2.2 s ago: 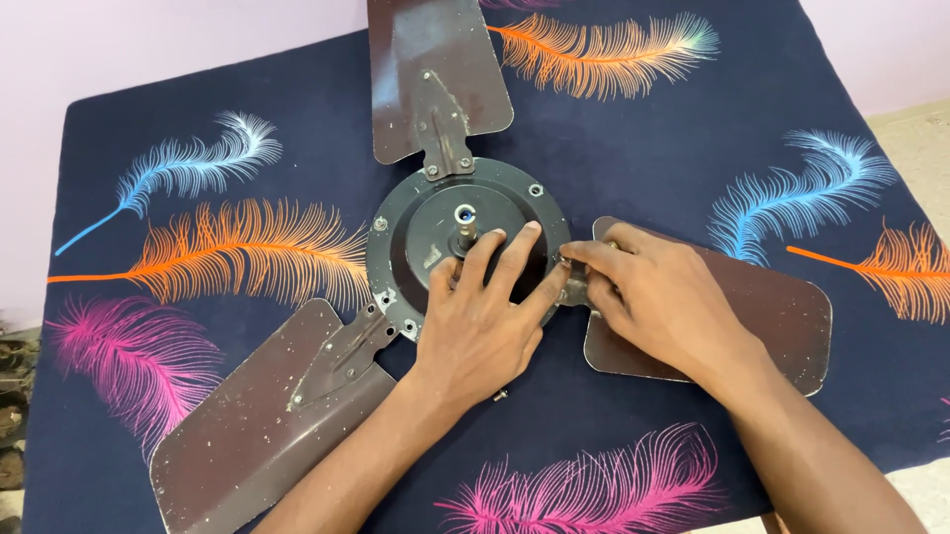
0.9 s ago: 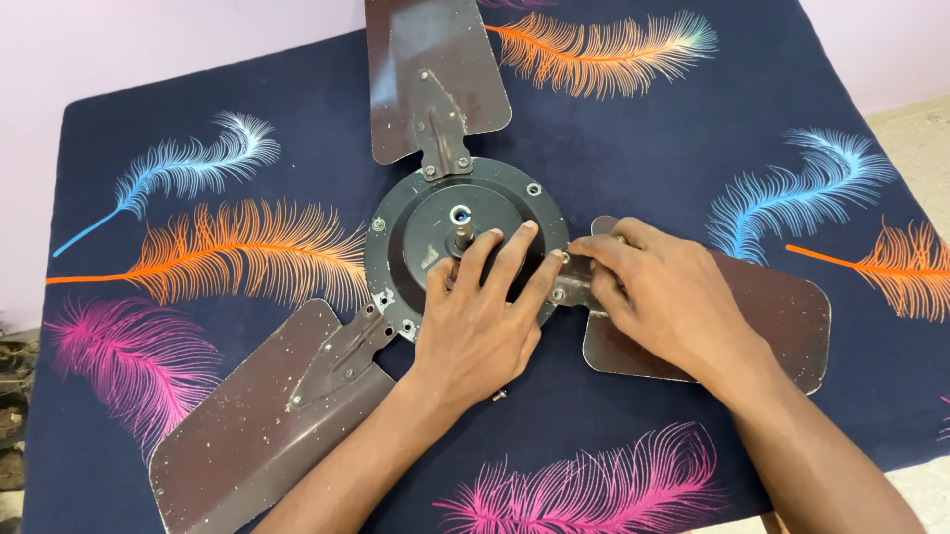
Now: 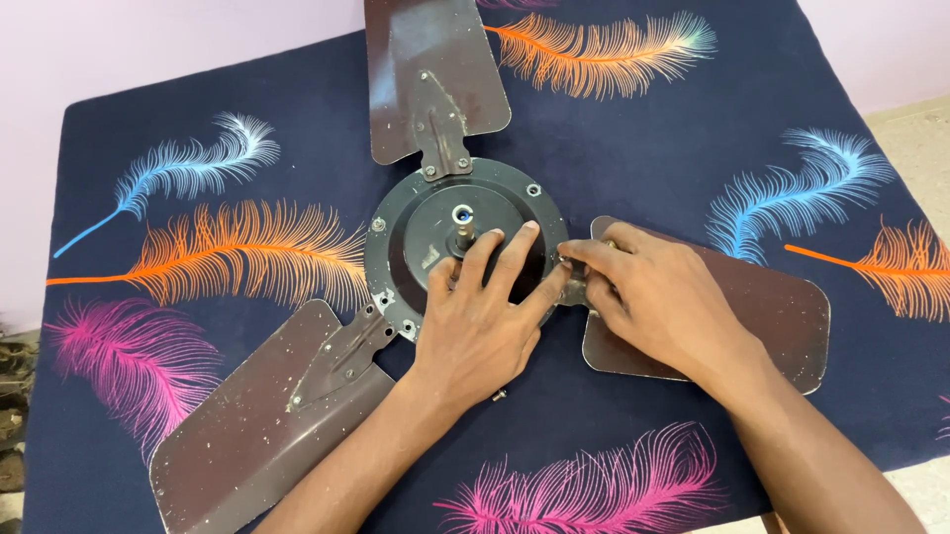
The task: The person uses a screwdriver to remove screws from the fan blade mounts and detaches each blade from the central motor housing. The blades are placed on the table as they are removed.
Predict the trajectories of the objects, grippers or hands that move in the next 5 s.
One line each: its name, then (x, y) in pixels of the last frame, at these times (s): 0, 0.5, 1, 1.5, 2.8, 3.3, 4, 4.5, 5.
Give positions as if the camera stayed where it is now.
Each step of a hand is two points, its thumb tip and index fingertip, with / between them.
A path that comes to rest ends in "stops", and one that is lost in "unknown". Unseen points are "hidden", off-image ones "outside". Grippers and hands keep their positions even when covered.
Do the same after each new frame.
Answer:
yellow-handled screwdriver: hidden hidden hidden hidden (612, 241) (609, 242) (607, 243) (597, 316) (588, 387)
small silver screw: (563, 257) (564, 257) (564, 257) (567, 260) (566, 261) (566, 261) (566, 261) (570, 268) (544, 325)
right hand: (590, 274)/(568, 244) (592, 272)/(571, 245) (595, 274)/(575, 246) (597, 273)/(576, 249) (576, 274)/(575, 249) (576, 277)/(577, 250) (576, 275)/(575, 254) (585, 284)/(575, 259) (557, 432)/(533, 417)

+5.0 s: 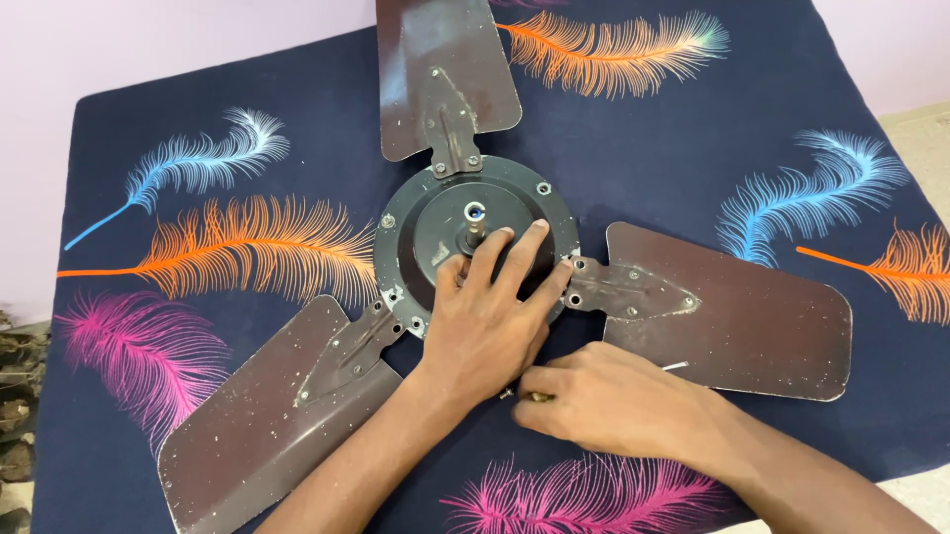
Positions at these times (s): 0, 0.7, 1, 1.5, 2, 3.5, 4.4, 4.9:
brown fan blade: (723, 313) (726, 316) (733, 320) (740, 330) (728, 336) stops
yellow-handled screwdriver: (594, 386) (618, 286) (609, 262) (592, 214) (569, 152) (470, 118) stops
small silver screw: (552, 322) (514, 401) stops
round dark fan motor housing: (477, 248) (477, 248) (477, 248) (477, 248) (477, 248) (491, 263) stops
left hand: (542, 312)/(564, 264) (547, 312)/(557, 261) (542, 312)/(556, 259) (523, 285)/(534, 262) (414, 169)/(424, 151) (470, 171)/(473, 152) (473, 172)/(475, 153) (475, 157)/(475, 140)
right hand: (562, 430)/(539, 415) (576, 337)/(584, 297) (592, 329)/(589, 244) (582, 324)/(595, 280) (568, 113)/(552, 95) (443, 108)/(448, 45) (447, 108)/(438, 66) (439, 110)/(432, 68)

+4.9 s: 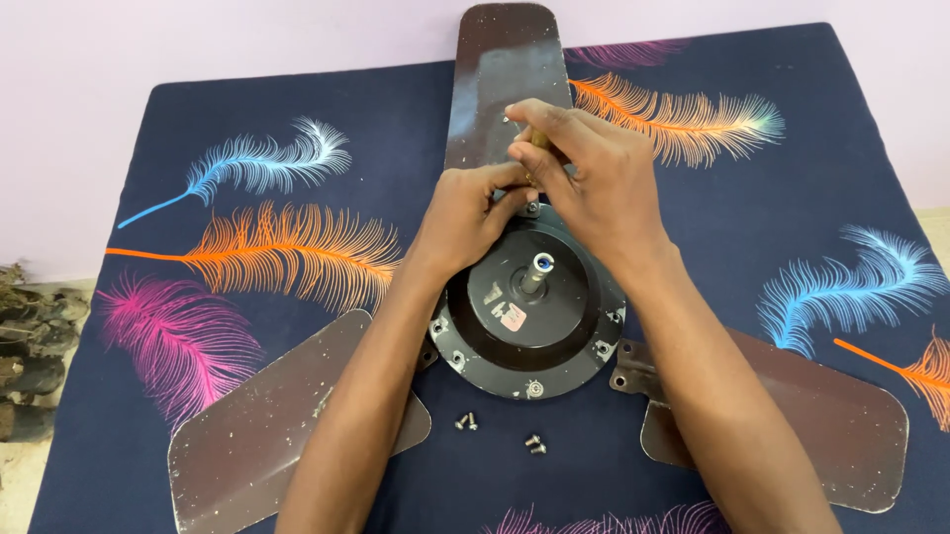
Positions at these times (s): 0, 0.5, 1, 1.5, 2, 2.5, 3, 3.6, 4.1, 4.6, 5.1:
brown fan blade: (508, 107) (509, 122) stops
left hand: (532, 195)/(534, 180) (533, 193)/(536, 180) (534, 197)/(534, 180) (531, 198)/(533, 181) (532, 201)/(530, 183) (536, 202)/(526, 182) (495, 190)/(517, 180) (497, 198)/(515, 190) (489, 215)/(512, 203) stops
right hand: (514, 147)/(516, 108) (513, 154)/(513, 122) (514, 151)/(517, 114) (518, 155)/(515, 125) (518, 157)/(510, 126) (519, 157)/(508, 121) (543, 146)/(520, 112) (527, 153)/(511, 121) (558, 204)/(534, 195) (568, 222)/(534, 207) (570, 226)/(539, 205)

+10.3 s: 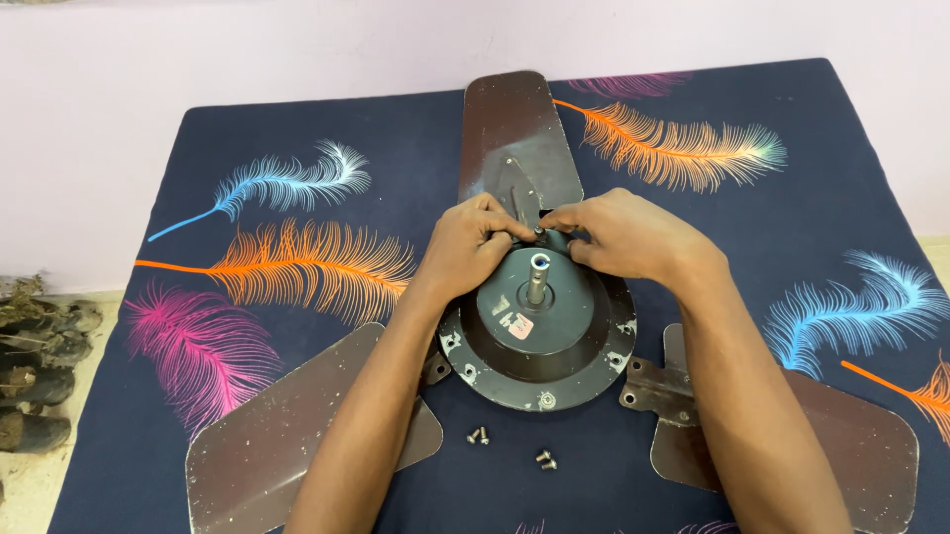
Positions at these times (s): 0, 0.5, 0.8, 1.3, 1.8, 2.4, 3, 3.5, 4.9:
right hand: (576, 248)/(547, 220) (576, 247)/(550, 223) (577, 248)/(549, 220) (579, 250)/(551, 222) (581, 247)/(550, 224) (575, 247)/(552, 225) (578, 251)/(545, 221) (577, 249)/(550, 222) (539, 237)/(549, 224)

